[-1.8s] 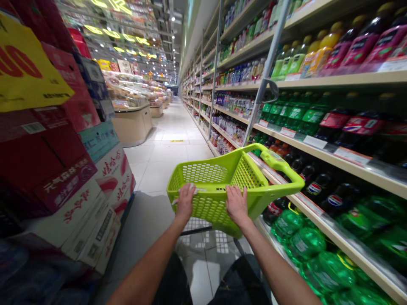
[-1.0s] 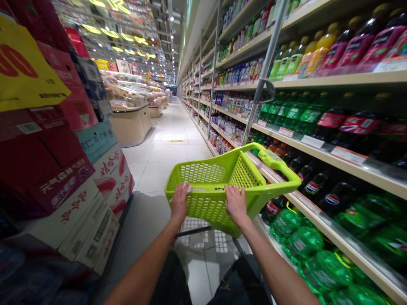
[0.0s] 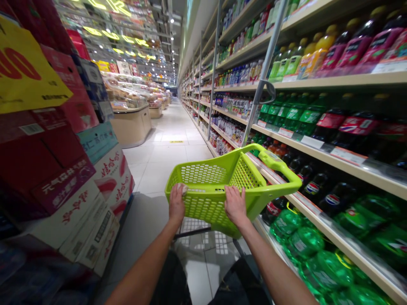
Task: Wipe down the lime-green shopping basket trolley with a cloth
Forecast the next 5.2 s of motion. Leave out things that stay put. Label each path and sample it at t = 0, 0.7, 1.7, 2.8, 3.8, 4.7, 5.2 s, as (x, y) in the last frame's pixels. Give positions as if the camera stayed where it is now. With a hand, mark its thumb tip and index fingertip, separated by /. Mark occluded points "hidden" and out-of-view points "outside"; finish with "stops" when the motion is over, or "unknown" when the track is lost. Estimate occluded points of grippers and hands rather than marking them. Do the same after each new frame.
off-white cleaning cloth: (182, 189) (205, 191) (197, 190) (184, 188) (194, 194) (267, 188) (276, 185)
left hand: (181, 197)/(186, 185) (200, 199)/(208, 190) (192, 198)/(199, 188) (183, 196)/(187, 185) (185, 207)/(196, 192) (191, 206)/(197, 189) (193, 206)/(198, 189)
right hand: (228, 199)/(225, 187) (227, 198)/(224, 186) (226, 199)/(224, 186) (226, 199)/(223, 187) (195, 199)/(192, 186) (275, 193)/(264, 183) (277, 191)/(269, 181)

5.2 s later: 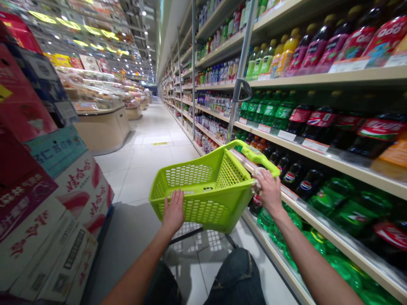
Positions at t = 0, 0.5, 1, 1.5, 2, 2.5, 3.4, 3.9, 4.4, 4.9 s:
lime-green shopping basket trolley: (207, 189) (207, 187) (206, 186) (209, 185) (211, 185) (211, 187) (211, 188) (210, 186) (207, 187) (202, 181)
off-white cleaning cloth: (258, 179) (262, 179) (253, 182) (230, 193) (216, 195) (194, 211) (170, 220) (184, 197) (216, 183) (208, 181)
left hand: (179, 211)/(183, 192) (181, 210)/(184, 192) (183, 210)/(185, 191) (186, 210)/(188, 191) (180, 213)/(182, 193) (161, 217)/(164, 197) (150, 215)/(158, 194) (159, 212)/(164, 197) (157, 210)/(160, 197) (171, 218)/(174, 202)
right hand: (258, 185)/(251, 176) (264, 187)/(258, 176) (257, 195)/(251, 185) (234, 201)/(225, 193) (219, 207)/(211, 200) (196, 217)/(190, 215) (170, 220)/(167, 217) (191, 195)/(186, 192) (213, 190)/(214, 179) (208, 186)/(201, 184)

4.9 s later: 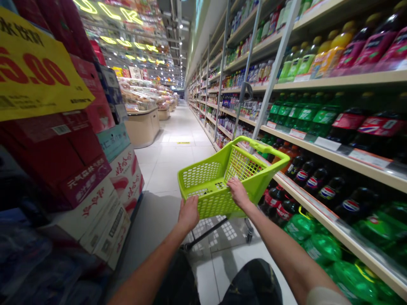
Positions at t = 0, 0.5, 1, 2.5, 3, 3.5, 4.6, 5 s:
off-white cleaning cloth: (231, 182) (232, 194) (236, 205) (225, 222) (235, 219) (246, 210) (231, 203) (236, 202)
left hand: (195, 211)/(198, 197) (205, 208)/(208, 201) (200, 205)/(207, 196) (205, 210)/(216, 201) (208, 212)/(218, 201) (218, 216)/(225, 204) (211, 218)/(218, 202) (213, 219)/(220, 203)
right hand: (231, 187)/(224, 184) (233, 196)/(226, 191) (237, 207)/(231, 200) (224, 227)/(217, 222) (236, 226)/(227, 219) (247, 224)/(239, 214) (236, 213)/(228, 205) (239, 211)/(230, 203)

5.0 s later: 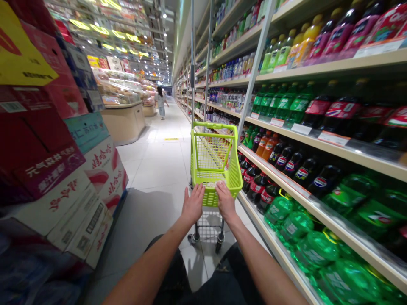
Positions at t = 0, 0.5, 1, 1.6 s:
left hand: (197, 202)/(205, 187) (199, 203)/(203, 189) (197, 205)/(201, 190) (215, 195)/(214, 182)
right hand: (223, 194)/(215, 186) (220, 195)/(211, 188) (219, 195)/(213, 188) (213, 185)/(215, 176)

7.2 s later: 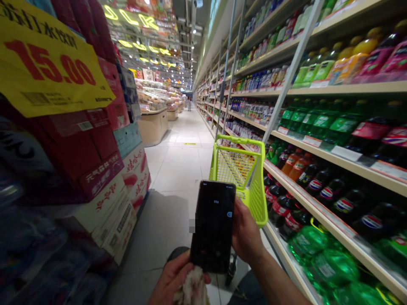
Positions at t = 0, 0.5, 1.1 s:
off-white cleaning cloth: (193, 287) (214, 271) (224, 268)
black smartphone: (213, 227) (234, 215) (242, 210)
left hand: (195, 262)/(205, 259) (220, 243)/(228, 248) (227, 242)/(234, 244)
right hand: (236, 199)/(221, 194) (255, 216)/(228, 208) (264, 226)/(237, 203)

